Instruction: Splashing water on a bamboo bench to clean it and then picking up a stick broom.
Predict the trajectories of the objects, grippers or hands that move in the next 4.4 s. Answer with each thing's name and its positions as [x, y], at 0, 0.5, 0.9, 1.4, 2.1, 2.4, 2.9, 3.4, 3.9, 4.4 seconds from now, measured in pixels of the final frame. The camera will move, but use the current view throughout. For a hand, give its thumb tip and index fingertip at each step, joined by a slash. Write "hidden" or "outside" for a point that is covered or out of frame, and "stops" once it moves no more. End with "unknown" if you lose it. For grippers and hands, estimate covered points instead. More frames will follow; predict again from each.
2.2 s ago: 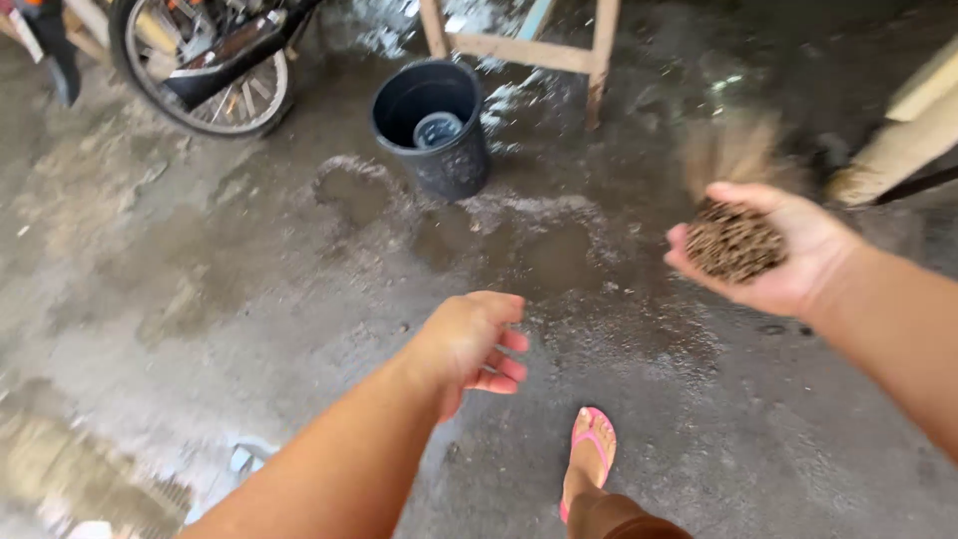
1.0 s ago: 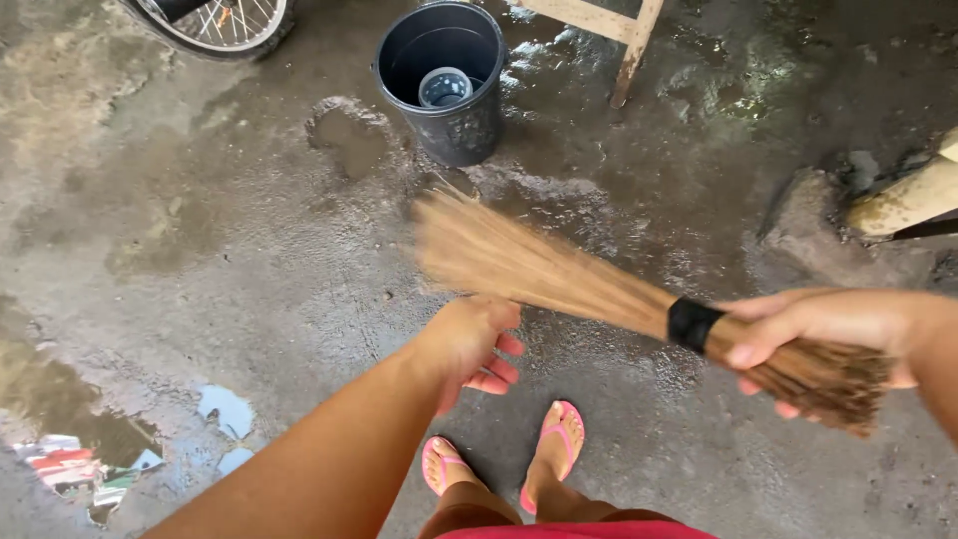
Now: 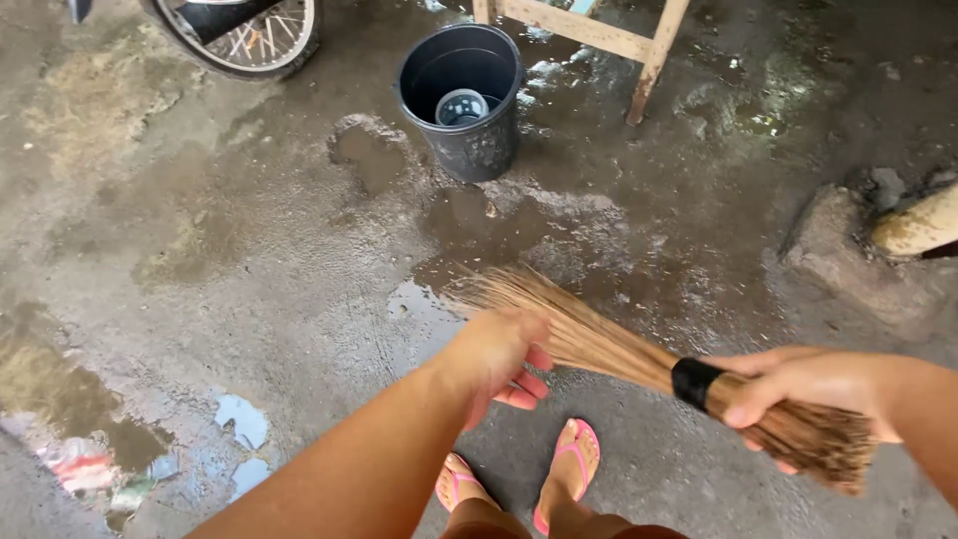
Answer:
stick broom with black band: [651, 367] [638, 378] [592, 235] [363, 265] [348, 223] [392, 179] [437, 193] [471, 187] [398, 201] [212, 189]
left hand: [544, 330]/[550, 330] [562, 348]/[563, 351] [627, 234]/[649, 261] [399, 245]/[371, 279] [368, 210]/[355, 247] [424, 183]/[413, 220] [469, 193]/[454, 229] [502, 184]/[479, 213] [402, 202]/[387, 233] [249, 183]/[249, 222]
right hand: [732, 417]/[700, 377] [670, 417]/[657, 387] [608, 253]/[595, 278] [408, 252]/[413, 288] [376, 211]/[382, 236] [414, 192]/[423, 199] [475, 199]/[472, 200] [514, 195]/[503, 197] [418, 217]/[434, 217] [225, 176]/[248, 195]

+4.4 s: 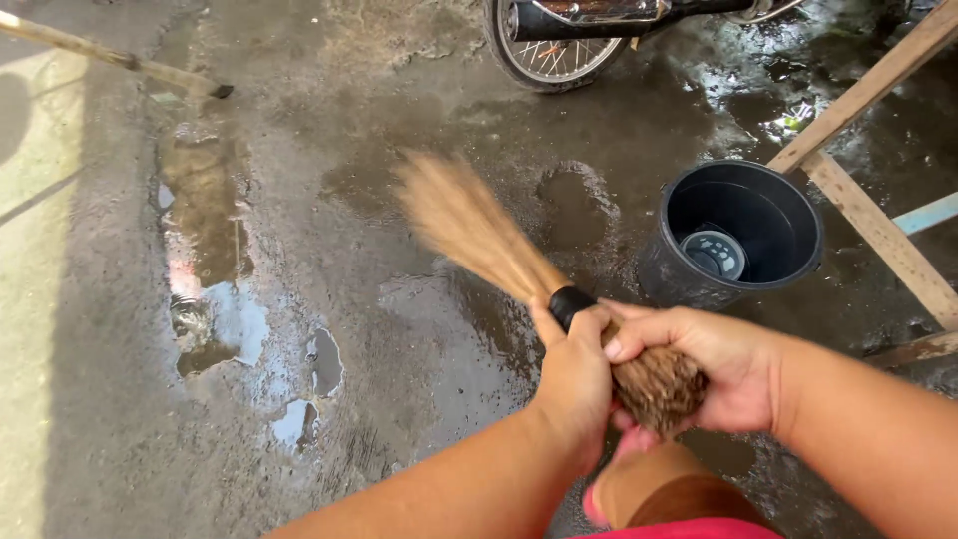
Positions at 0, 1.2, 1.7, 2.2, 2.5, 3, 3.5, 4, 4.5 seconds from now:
stick broom with black band: [543, 284] [638, 162] [656, 170] [662, 166] [624, 111] [611, 114] [625, 128] [544, 146] [469, 154]
left hand: [588, 310]/[530, 308] [611, 162]/[610, 178] [610, 149]/[609, 164] [631, 147]/[627, 167] [669, 110]/[638, 141] [650, 127]/[607, 141] [666, 135]/[612, 159] [576, 141]/[521, 184] [444, 148]/[467, 141]
right hand: [606, 328]/[570, 310] [720, 187]/[683, 178] [709, 190]/[688, 184] [698, 186]/[682, 191] [667, 143]/[642, 135] [667, 131]/[641, 130] [688, 135]/[653, 144] [595, 139]/[569, 154] [447, 144]/[464, 159]

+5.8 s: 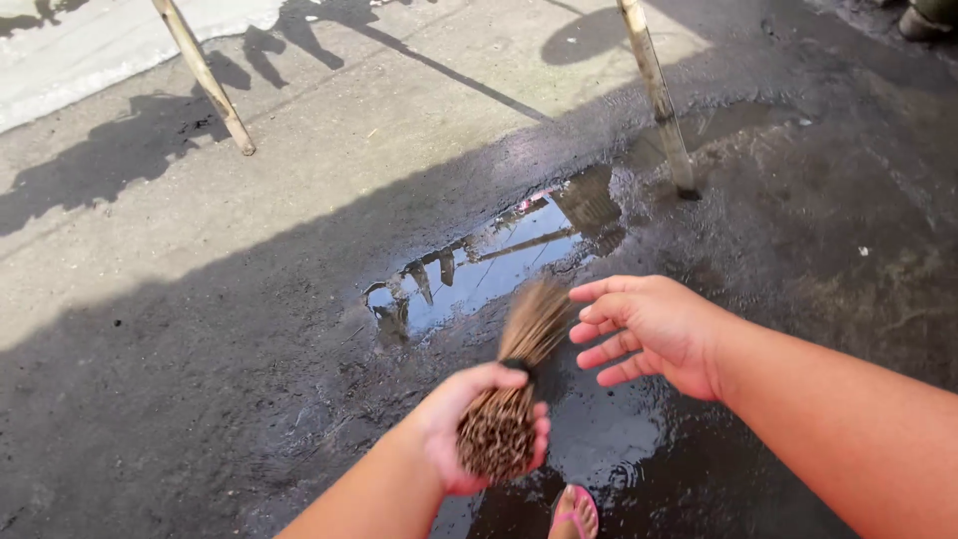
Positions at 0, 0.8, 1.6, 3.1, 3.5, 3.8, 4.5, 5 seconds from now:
stick broom with black band: [512, 374] [448, 252] [419, 240] [456, 219] [493, 146] [421, 180] [528, 184] [680, 131]
left hand: [510, 378]/[526, 403] [442, 224]/[456, 236] [412, 218]/[424, 224] [463, 208]/[471, 218] [512, 143]/[499, 162] [443, 190]/[417, 194] [517, 198]/[508, 184] [563, 177]/[548, 168]
right hand: [579, 309]/[568, 301] [572, 102]/[564, 112] [541, 82]/[531, 94] [613, 113]/[603, 123] [519, 123]/[512, 179] [438, 168]/[437, 201] [549, 194]/[546, 193] [665, 142]/[662, 150]

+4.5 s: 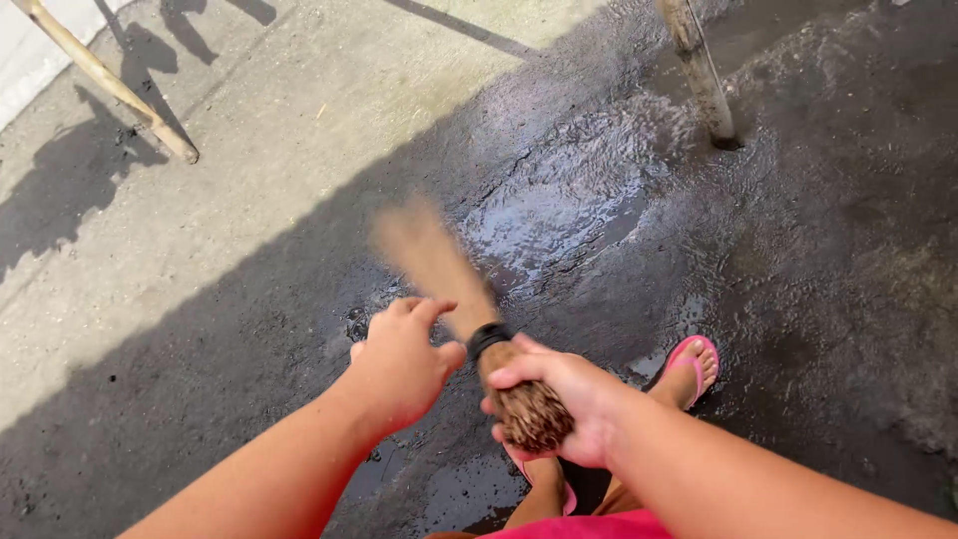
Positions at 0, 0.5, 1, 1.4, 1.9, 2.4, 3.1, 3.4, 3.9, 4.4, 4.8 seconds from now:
stick broom with black band: [476, 325] [726, 156] [835, 137] outside outside outside outside outside outside outside outside
left hand: [460, 356]/[452, 310] [530, 305]/[512, 269] [729, 162]/[708, 133] outside outside outside outside outside outside outside outside
right hand: [505, 358]/[509, 320] [700, 182]/[696, 186] [875, 147]/[856, 157] outside outside outside outside outside outside outside outside

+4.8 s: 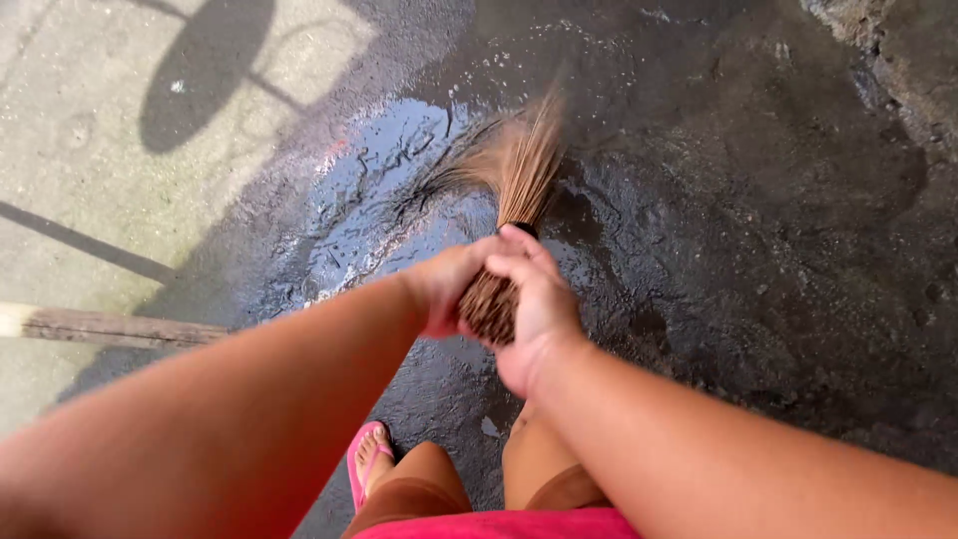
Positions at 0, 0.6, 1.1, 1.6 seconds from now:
stick broom with black band: [518, 217] [538, 191] [745, 83] outside
left hand: [505, 242]/[520, 268] [544, 231]/[564, 256] [713, 132]/[729, 185] outside
right hand: [488, 258]/[491, 228] [544, 241]/[537, 208] [700, 138]/[695, 106] outside

